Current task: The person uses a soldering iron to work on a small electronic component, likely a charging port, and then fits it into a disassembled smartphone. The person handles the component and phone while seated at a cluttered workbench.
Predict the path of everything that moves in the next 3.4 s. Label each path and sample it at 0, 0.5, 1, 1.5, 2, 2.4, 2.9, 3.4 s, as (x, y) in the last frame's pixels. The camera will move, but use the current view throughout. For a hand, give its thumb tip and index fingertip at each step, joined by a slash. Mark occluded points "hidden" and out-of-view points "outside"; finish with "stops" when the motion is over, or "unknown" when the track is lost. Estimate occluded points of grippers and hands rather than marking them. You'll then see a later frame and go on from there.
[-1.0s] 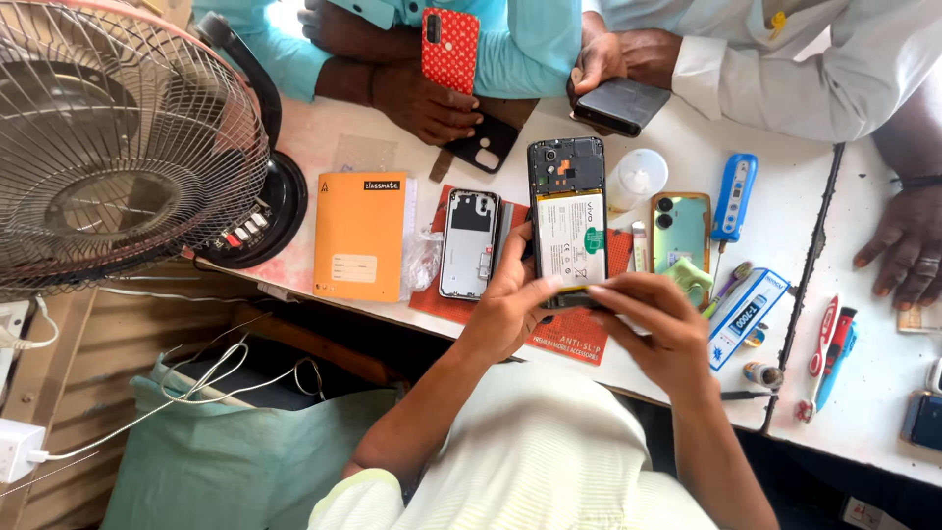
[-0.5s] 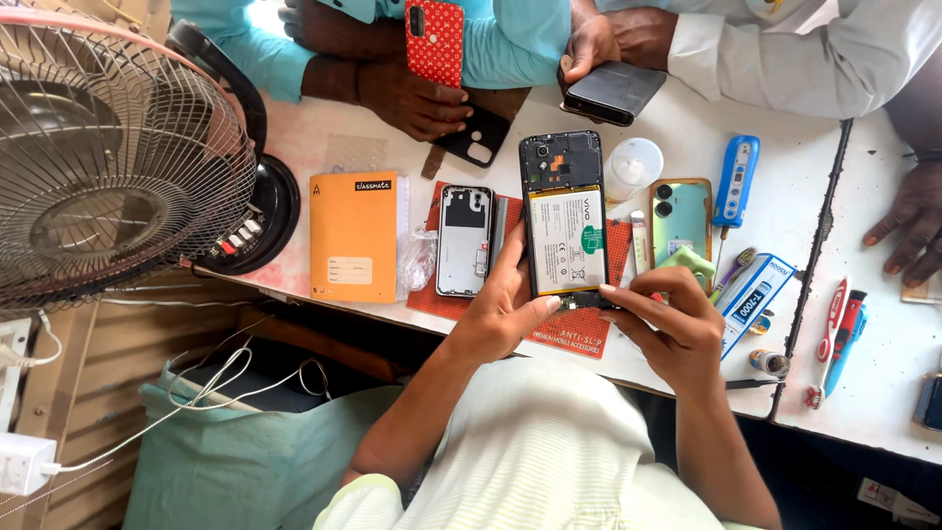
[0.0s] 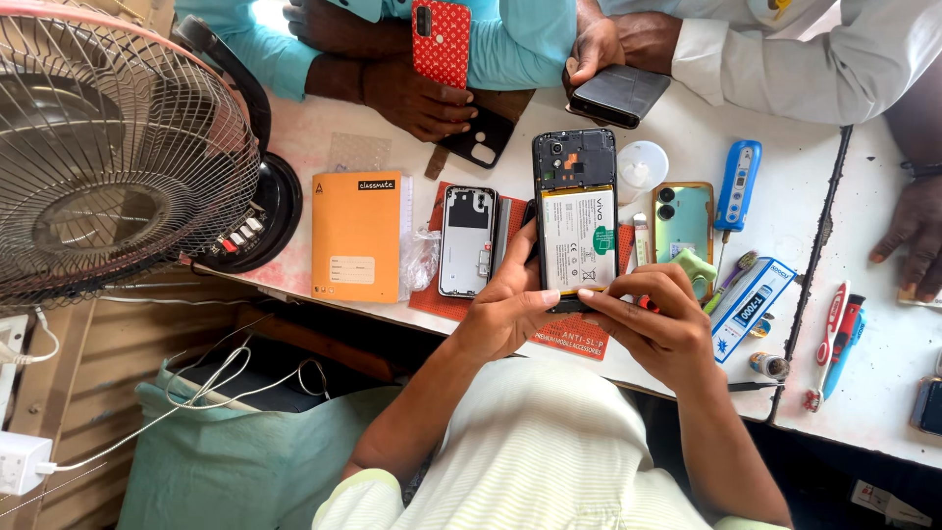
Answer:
opened smartphone with exposed battery: (577, 219) (578, 216) (578, 209) (578, 207) (575, 207) (571, 252) (596, 296) (570, 309)
left hand: (548, 294)/(551, 212) (556, 297)/(553, 211) (561, 296)/(548, 209) (569, 298)/(553, 211) (573, 292)/(550, 210) (546, 314)/(548, 241) (574, 336)/(569, 281) (562, 358)/(555, 305)
right hand: (593, 322)/(588, 293) (591, 317)/(585, 288) (618, 289)/(623, 255) (611, 294)/(612, 266) (613, 293)/(609, 262) (613, 289)/(625, 242) (609, 323)/(627, 281) (586, 339)/(597, 297)

